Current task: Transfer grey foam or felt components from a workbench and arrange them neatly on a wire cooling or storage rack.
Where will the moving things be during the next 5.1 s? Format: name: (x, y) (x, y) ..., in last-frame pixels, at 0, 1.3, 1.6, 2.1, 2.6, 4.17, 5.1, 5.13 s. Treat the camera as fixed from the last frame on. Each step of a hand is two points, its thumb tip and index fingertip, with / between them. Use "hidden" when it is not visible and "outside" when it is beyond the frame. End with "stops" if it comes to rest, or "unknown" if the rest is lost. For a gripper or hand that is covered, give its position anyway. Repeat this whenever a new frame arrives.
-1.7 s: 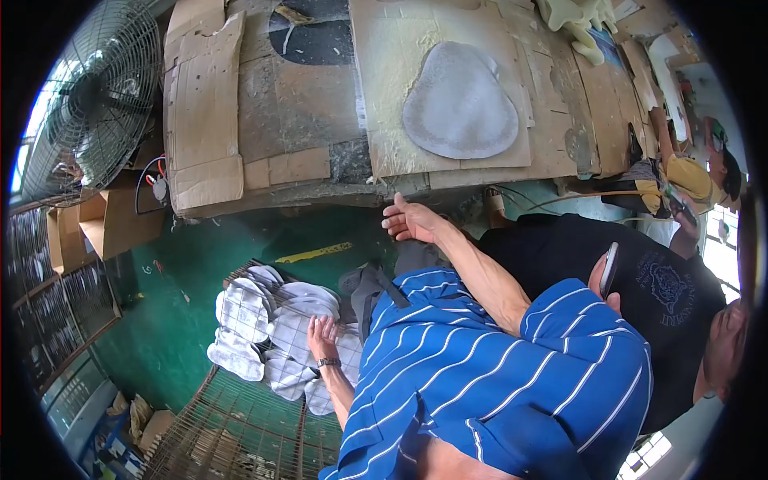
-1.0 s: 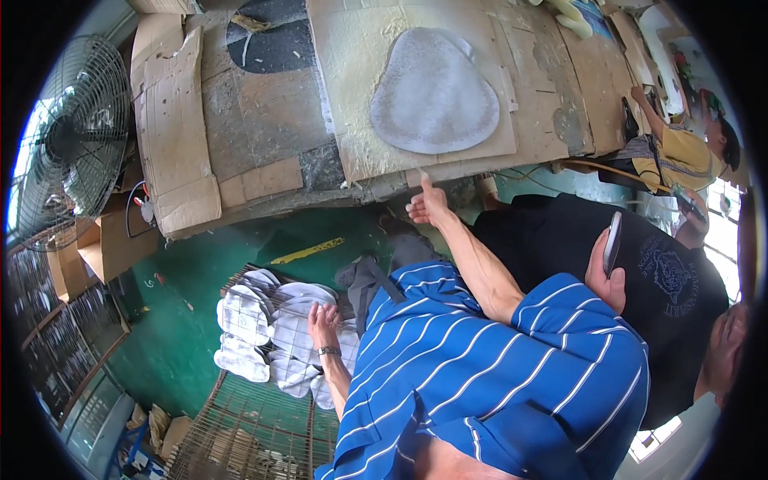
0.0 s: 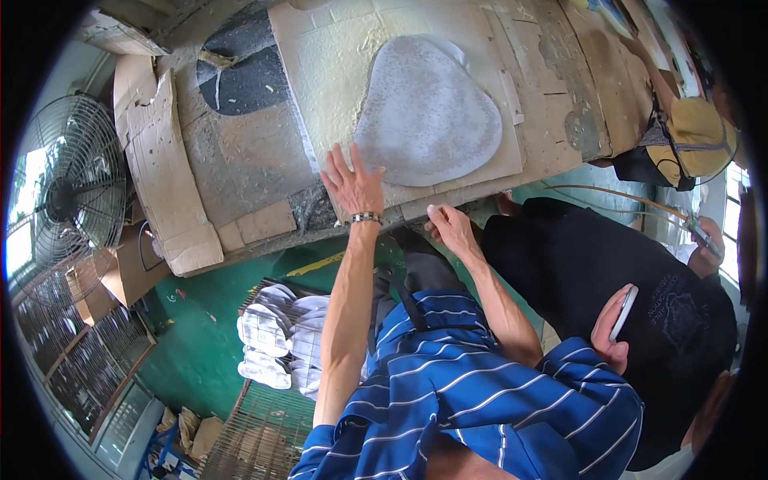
grey saddle-shaped felt piece: (427, 115) (430, 99) (270, 247) (278, 343) (295, 403) (311, 383) stops
left hand: (381, 171)/(355, 146) (367, 128)/(371, 68) (251, 310)/(223, 250) (279, 390)/(267, 378) (326, 421)/(321, 418) (296, 356)/(305, 342) (366, 194)/(351, 177) (370, 185)/(355, 167)
right hand: (432, 209)/(432, 220) (409, 165)/(423, 140) (446, 152)/(406, 155) (262, 302)/(260, 292) (272, 389)/(272, 387) (346, 255)/(356, 281) (420, 230)/(416, 244) (421, 230)/(416, 244)

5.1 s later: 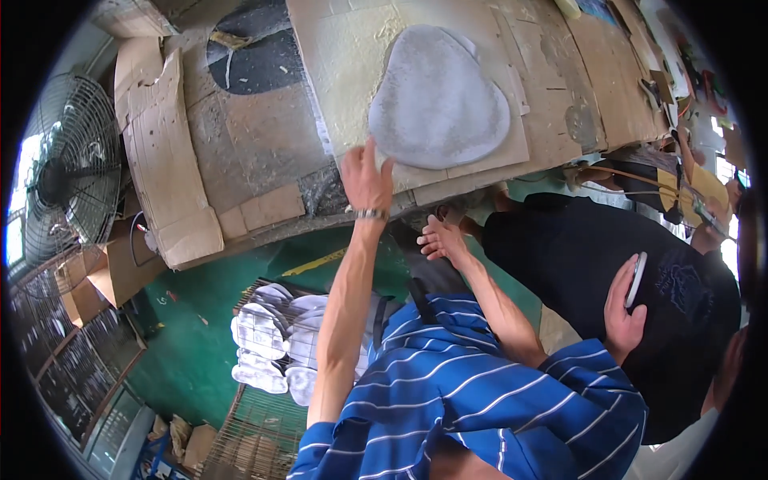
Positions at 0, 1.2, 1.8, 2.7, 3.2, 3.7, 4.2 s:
grey saddle-shaped felt piece: (438, 101) (369, 142) (309, 370) (358, 398) stops
left hand: (385, 167)/(371, 148) (313, 199)/(312, 151) (326, 391)/(316, 383) (389, 388)/(396, 386) (392, 398)/(402, 389) (331, 361)/(342, 345) (320, 331)/(330, 320)
right hand: (432, 217)/(426, 232) (511, 166)/(470, 152) (286, 342)/(279, 328) (330, 404)/(341, 391) (287, 399)/(308, 409) (364, 217)/(376, 245) (413, 178)/(422, 209)

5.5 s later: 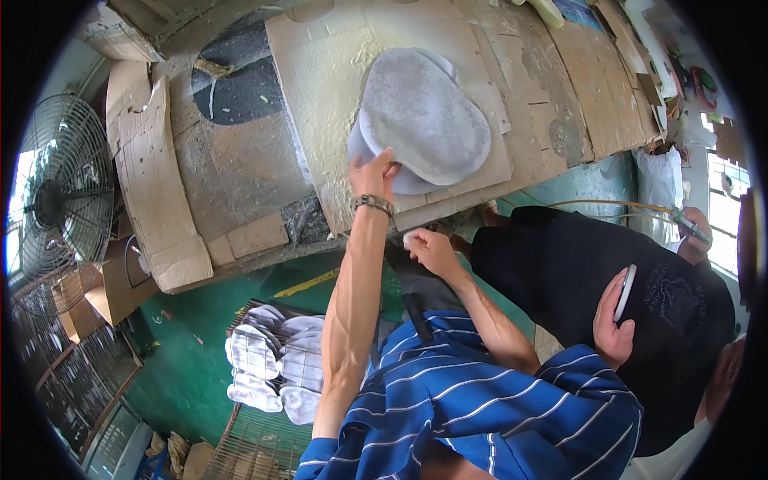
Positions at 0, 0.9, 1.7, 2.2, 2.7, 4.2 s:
grey saddle-shaped felt piece: (422, 118) (304, 381) (409, 446) (404, 416) (414, 458) (406, 423)
left hand: (386, 151)/(375, 140) (308, 422)/(293, 408) (436, 441)/(433, 442) (407, 406)/(412, 404) (424, 467)/(424, 468) (356, 394)/(355, 384)
right hand: (407, 240)/(409, 240) (333, 314)/(318, 309) (378, 460)/(381, 457) (368, 415)/(367, 409) (353, 383)/(353, 375) (310, 415)/(328, 408)

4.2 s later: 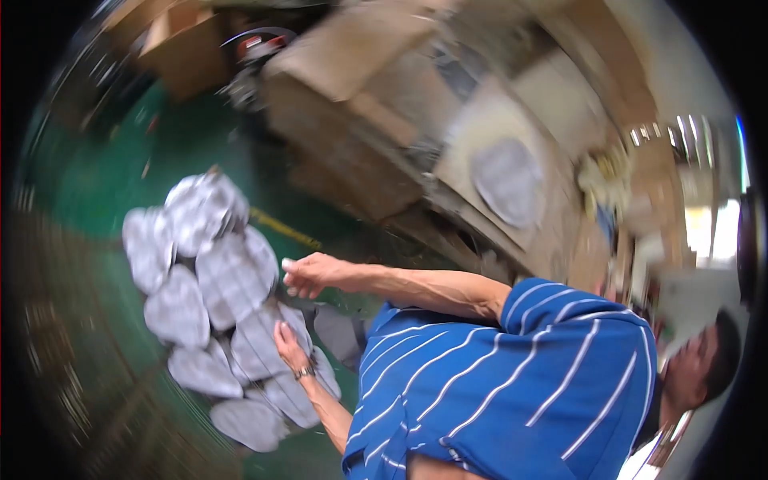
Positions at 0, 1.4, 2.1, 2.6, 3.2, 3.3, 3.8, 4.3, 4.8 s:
grey saddle-shaped felt piece: (508, 181) (548, 153) (454, 134) (272, 394) (297, 425) (299, 405) (292, 416) (299, 403) (299, 403)
left hand: (280, 326)/(280, 321) (532, 167)/(528, 165) (429, 177)/(417, 157) (295, 415)/(288, 411) (327, 411)/(327, 407) (322, 396)/(328, 391) (319, 403)/(310, 422) (319, 399)/(316, 408) (325, 418)/(326, 413)
right hand: (287, 262)/(289, 286) (519, 198)/(529, 192) (509, 180)/(490, 171) (272, 324)/(269, 325) (261, 417)/(266, 409) (257, 399)/(261, 382) (251, 404)/(264, 405) (272, 385)/(283, 382) (266, 375)/(275, 384)

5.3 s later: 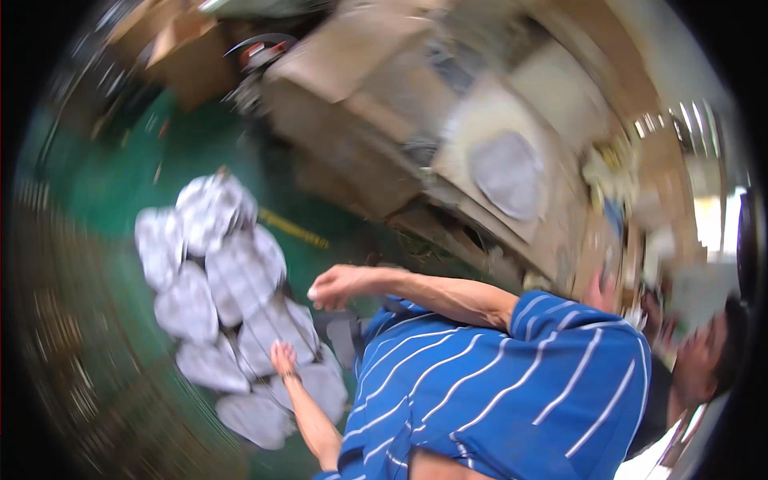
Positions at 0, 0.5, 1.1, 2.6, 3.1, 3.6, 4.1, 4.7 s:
grey saddle-shaped felt piece: (505, 174) (505, 174) (520, 158) (270, 336) (291, 327) (285, 334) stops
left hand: (277, 342)/(276, 340) (325, 275)/(317, 272) (344, 257)/(336, 252) (302, 347)/(298, 346) (328, 336)/(330, 339) (313, 347)/(317, 349) (303, 345)/(305, 347) (287, 247)/(292, 249)
right hand: (315, 296)/(311, 300) (477, 173)/(486, 173) (517, 160)/(518, 159) (299, 333)/(285, 331) (341, 279)/(330, 274) (354, 278)/(346, 273) (313, 244)/(308, 276) (446, 136)/(418, 149)

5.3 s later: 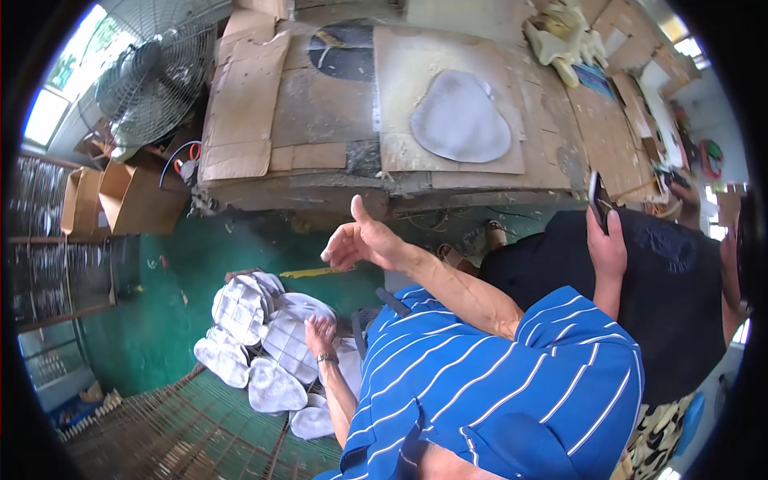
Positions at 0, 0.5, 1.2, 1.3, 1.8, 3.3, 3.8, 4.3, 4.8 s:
grey saddle-shaped felt piece: (460, 119) (460, 119) (460, 119) (460, 119) (460, 119) (461, 98) (451, 98) (297, 235) (271, 346)
left hand: (306, 322)/(314, 316) (322, 363)/(330, 361) (326, 344)/(330, 345) (330, 345)/(334, 346) (316, 312)/(317, 313) (380, 154)/(380, 156) (416, 128)/(415, 126) (303, 256)/(295, 246) (264, 374)/(255, 369)
right hand: (365, 201)/(340, 249) (434, 166)/(436, 191) (413, 209)/(414, 232) (413, 210)/(412, 228) (389, 211)/(391, 219) (446, 121)/(450, 119) (430, 133)/(429, 127) (327, 233)/(328, 214) (270, 301)/(273, 308)

